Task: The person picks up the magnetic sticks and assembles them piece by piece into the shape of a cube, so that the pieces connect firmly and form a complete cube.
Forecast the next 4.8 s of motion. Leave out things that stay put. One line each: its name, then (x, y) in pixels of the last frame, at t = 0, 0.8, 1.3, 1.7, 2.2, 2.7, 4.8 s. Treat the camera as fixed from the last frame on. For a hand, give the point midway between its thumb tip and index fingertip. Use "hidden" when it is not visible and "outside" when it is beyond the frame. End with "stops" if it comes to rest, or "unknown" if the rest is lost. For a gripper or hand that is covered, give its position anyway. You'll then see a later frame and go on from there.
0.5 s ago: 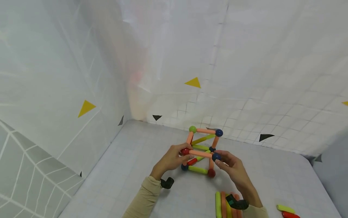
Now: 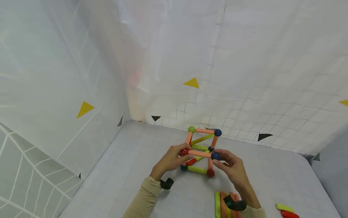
long lime green magnetic stick: (217, 205) (217, 205) (215, 196) (215, 170) (213, 170) (212, 168) (218, 165)
right hand: (217, 155) (218, 193) (214, 186) (218, 166) (217, 164) (217, 162) (272, 193)

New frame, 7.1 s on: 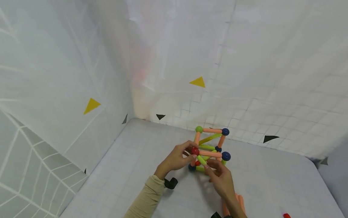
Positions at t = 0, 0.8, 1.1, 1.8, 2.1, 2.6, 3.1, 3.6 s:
long peach magnetic stick: (225, 209) (226, 210) (223, 199) (211, 174) (210, 171) (209, 168) (211, 165) (212, 166)
right hand: (209, 164) (223, 201) (221, 191) (212, 172) (212, 170) (212, 167) (213, 165) (223, 168)

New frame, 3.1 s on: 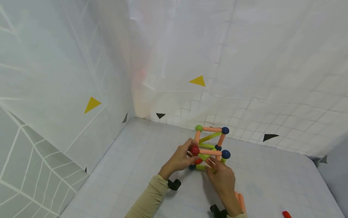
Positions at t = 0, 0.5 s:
right hand: (213, 163) (223, 166)

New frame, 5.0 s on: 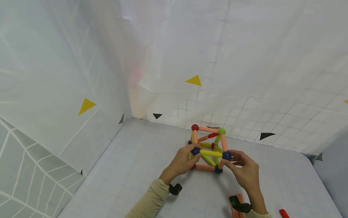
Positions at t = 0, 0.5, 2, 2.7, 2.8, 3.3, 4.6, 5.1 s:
short red magnetic stick: (284, 214) (284, 214) (270, 199) (208, 166) (204, 162) stops
long peach magnetic stick: (234, 210) (234, 210) (234, 210) hidden hidden hidden (225, 184) (211, 169)
right hand: (229, 156) (231, 156) (266, 193) (211, 165) (208, 162) (212, 163) (225, 177) (212, 167)

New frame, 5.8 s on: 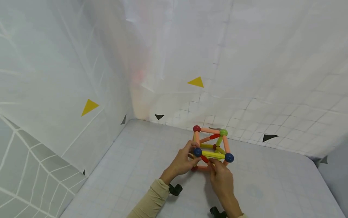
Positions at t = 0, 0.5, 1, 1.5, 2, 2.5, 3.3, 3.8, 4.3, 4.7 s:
long peach magnetic stick: (237, 206) (237, 206) (237, 206) (237, 206) (237, 206) (237, 206) (237, 206) (237, 206) (240, 204) (244, 152)
left hand: (204, 154) (204, 154) (204, 154) (204, 153) (203, 153) (201, 160) (200, 164) (201, 152) (204, 150) (203, 150)
right hand: (213, 163) (214, 164) (226, 173) (222, 170) (222, 170) (222, 171) (223, 173) (244, 202) (242, 193) (255, 147)

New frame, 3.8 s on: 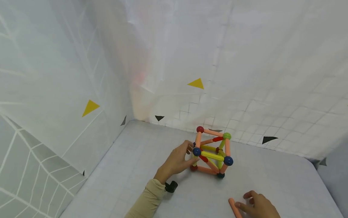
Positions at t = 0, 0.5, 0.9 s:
long peach magnetic stick: (235, 208) (239, 202) (246, 153)
right hand: (244, 204) (242, 194) (254, 148)

